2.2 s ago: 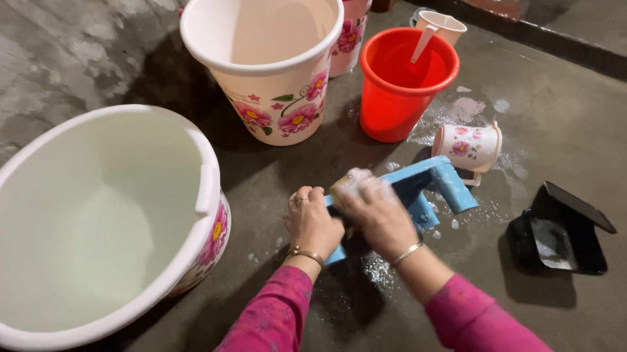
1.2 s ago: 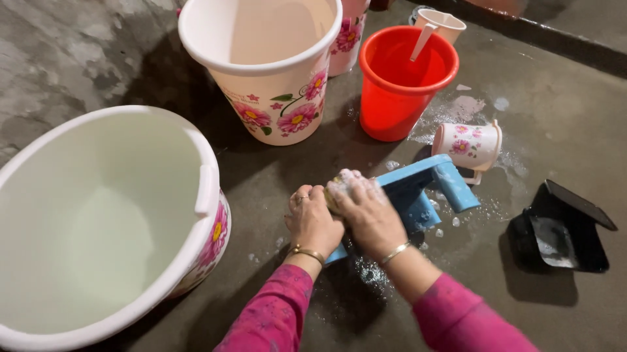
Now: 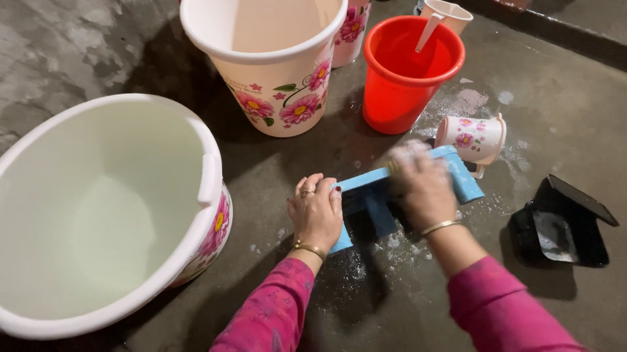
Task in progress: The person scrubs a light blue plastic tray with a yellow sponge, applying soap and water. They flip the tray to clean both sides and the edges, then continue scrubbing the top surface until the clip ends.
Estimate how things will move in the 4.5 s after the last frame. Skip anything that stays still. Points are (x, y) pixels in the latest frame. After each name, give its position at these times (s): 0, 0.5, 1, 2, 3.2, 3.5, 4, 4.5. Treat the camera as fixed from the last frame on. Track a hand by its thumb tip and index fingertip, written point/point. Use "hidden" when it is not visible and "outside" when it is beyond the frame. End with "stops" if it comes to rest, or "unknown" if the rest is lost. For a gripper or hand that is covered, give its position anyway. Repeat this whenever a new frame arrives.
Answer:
soapy yellow sponge: (402, 159) (404, 156) (462, 184) (466, 196) (461, 192) (456, 161) (449, 163) (473, 148)
left hand: (338, 193)/(334, 185) (334, 190)/(330, 182) (425, 170)/(414, 145) (430, 163)/(425, 163) (433, 162)/(427, 160) (432, 163)/(428, 160) (431, 161)/(428, 158) (432, 161)/(431, 155)
right hand: (394, 186)/(384, 156) (393, 173)/(388, 149) (458, 199)/(462, 170) (462, 203)/(460, 189) (468, 187)/(466, 179) (458, 169)/(461, 162) (455, 168)/(453, 162) (462, 160)/(462, 131)

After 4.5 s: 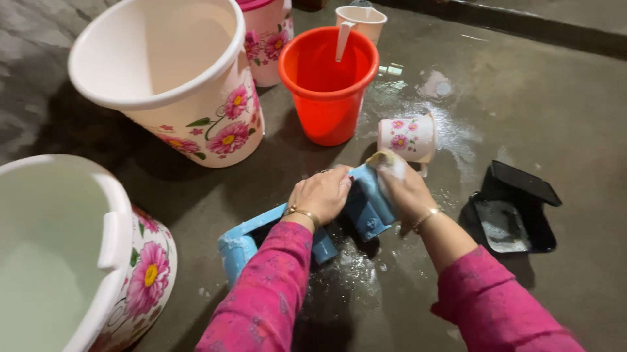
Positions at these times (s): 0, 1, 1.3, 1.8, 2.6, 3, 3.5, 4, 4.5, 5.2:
light blue plastic stool-like tray: (308, 222) (308, 223) (308, 224) (307, 222) (306, 225) (305, 225) (306, 226) (306, 226) (350, 243) (482, 261)
soapy yellow sponge: (384, 161) (389, 174) (372, 158) (365, 154) (375, 181) (383, 171) (381, 170) (381, 169) (442, 219) (601, 267)
left hand: (349, 180)/(351, 173) (348, 182)/(352, 174) (347, 181)/(352, 174) (347, 181)/(350, 171) (347, 181)/(352, 175) (348, 182)/(353, 174) (349, 181)/(353, 175) (349, 182)/(354, 175) (386, 217)/(405, 201) (536, 246)/(554, 242)
right hand: (375, 175)/(372, 146) (382, 169)/(380, 170) (369, 161)/(378, 148) (364, 165)/(369, 149) (374, 183)/(372, 173) (371, 176)/(371, 173) (376, 175)/(376, 174) (380, 167)/(377, 170) (441, 207)/(434, 210) (569, 275)/(608, 247)

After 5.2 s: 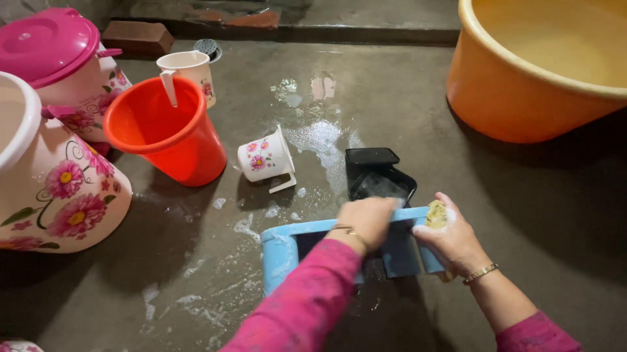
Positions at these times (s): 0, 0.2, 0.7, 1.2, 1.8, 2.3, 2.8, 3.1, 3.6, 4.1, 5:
light blue plastic stool-like tray: (355, 246) (352, 246) (279, 244) (274, 258) (274, 261) (272, 263) (277, 264) stops
soapy yellow sponge: (437, 214) (436, 216) (366, 243) (351, 241) (258, 292) (244, 300) (207, 250) (275, 203) (290, 189) (228, 222) (305, 198)
left hand: (382, 218)/(395, 210) (293, 243)/(283, 223) (239, 308)/(203, 279) (246, 342)/(212, 304) (207, 307)/(209, 282) (216, 303)/(211, 280) (226, 294)/(207, 272) (232, 292)/(206, 271) (239, 286)/(213, 265) (240, 286)/(215, 262) (306, 288)/(280, 258)
right hand: (417, 230)/(439, 196) (417, 232)/(438, 195) (356, 261)/(359, 223) (350, 259)/(337, 229) (265, 316)/(250, 294) (246, 327)/(228, 298) (215, 260)/(208, 238) (275, 218)/(270, 203) (281, 198)/(282, 195) (229, 233)/(226, 219) (312, 211)/(311, 196)

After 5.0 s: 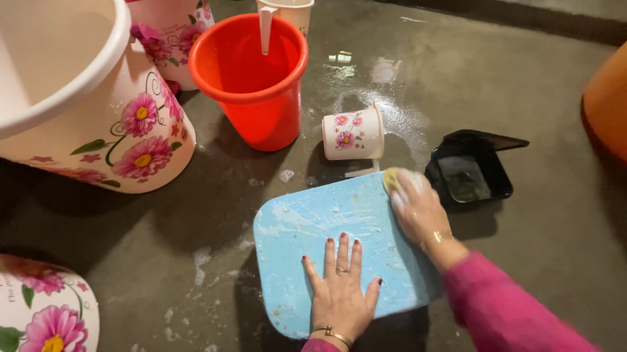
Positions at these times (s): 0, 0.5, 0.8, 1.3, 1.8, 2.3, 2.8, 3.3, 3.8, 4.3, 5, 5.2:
light blue plastic stool-like tray: (348, 249) (348, 246) (343, 246) (348, 249) (355, 249) (357, 252) (352, 257) (292, 270) (254, 269) (305, 254) (396, 267) (390, 261)
soapy yellow sponge: (396, 182) (403, 171) (418, 223) (394, 191) (381, 179) (366, 216) (331, 260) (216, 309) (173, 311) (296, 224) (360, 259) (383, 215)
left hand: (380, 281)/(358, 240) (378, 279)/(356, 239) (378, 278)/(356, 240) (377, 276)/(355, 238) (370, 277)/(357, 239) (256, 298)/(254, 274) (251, 275)/(270, 261) (192, 307)/(222, 288) (148, 313)/(184, 292) (219, 269)/(226, 265) (331, 242)/(316, 216) (328, 249)/(320, 220)
right hand: (401, 198)/(403, 181) (399, 184)/(403, 163) (414, 245)/(415, 224) (391, 209)/(396, 185) (370, 207)/(371, 181) (357, 241)/(357, 215) (334, 289)/(318, 267) (233, 335)/(212, 305) (188, 340)/(169, 307) (296, 248)/(299, 217) (361, 279)/(361, 247) (374, 246)/(375, 215)

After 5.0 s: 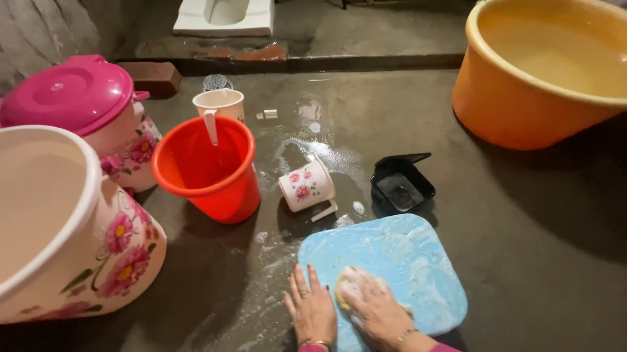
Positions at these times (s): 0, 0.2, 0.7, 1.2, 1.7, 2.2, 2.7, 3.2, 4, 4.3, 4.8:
light blue plastic stool-like tray: (382, 282) (376, 278) (376, 282) (373, 283) (376, 282) (378, 280) (380, 280) (382, 280) (374, 279) (376, 280) (370, 277)
soapy yellow sponge: (351, 286) (356, 242) (328, 268) (358, 293) (385, 293) (401, 279) (388, 236) (342, 247) (408, 246) (378, 293) (423, 297)
left hand: (322, 282)/(300, 264) (322, 289)/(305, 266) (322, 312)/(302, 282) (322, 304)/(304, 277) (329, 303)/(315, 277) (329, 300)/(314, 274) (325, 297)/(311, 272) (328, 297)/(312, 271) (328, 297)/(309, 271) (314, 291)/(284, 277) (311, 288)/(282, 275)
right hand: (359, 304)/(348, 275) (359, 270)/(350, 244) (333, 290)/(328, 263) (364, 314)/(362, 284) (384, 311)/(385, 282) (394, 302)/(391, 277) (387, 256)/(381, 236) (344, 266)/(338, 245) (402, 266)/(400, 244) (379, 318)/(378, 289) (419, 318)/(411, 299)

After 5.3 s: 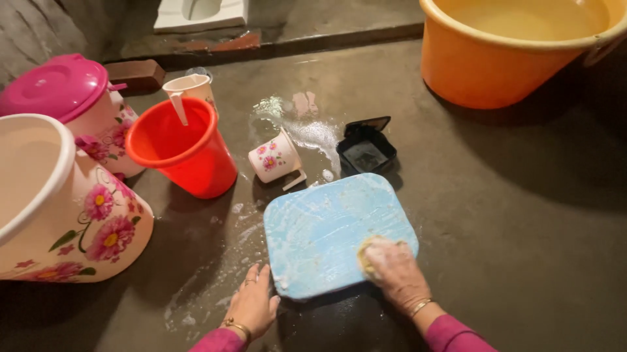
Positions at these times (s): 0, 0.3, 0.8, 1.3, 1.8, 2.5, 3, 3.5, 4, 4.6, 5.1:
light blue plastic stool-like tray: (339, 235) (337, 226) (300, 248) (298, 243) (301, 243) (294, 246) (306, 239) (309, 236) (308, 234) (305, 228) (298, 268)
soapy yellow sponge: (373, 254) (368, 242) (317, 211) (287, 209) (292, 211) (340, 202) (366, 191) (373, 197) (369, 201) (403, 220) (378, 243)
left hand: (277, 295)/(261, 263) (313, 299)/(305, 253) (251, 253)/(232, 225) (252, 268)/(223, 223) (249, 270)/(222, 224) (255, 268)/(232, 232) (253, 269)/(231, 236) (255, 264)/(236, 237) (254, 257)/(233, 236) (249, 287)/(230, 255) (251, 340)/(251, 297)
right hand: (365, 272)/(360, 253) (373, 255)/(364, 237) (321, 212)/(308, 206) (279, 231)/(270, 208) (308, 237)/(283, 210) (340, 232)/(334, 191) (352, 210)/(373, 178) (362, 224)/(381, 187) (365, 223)/(381, 184) (403, 208)/(392, 209) (358, 250)/(378, 244)

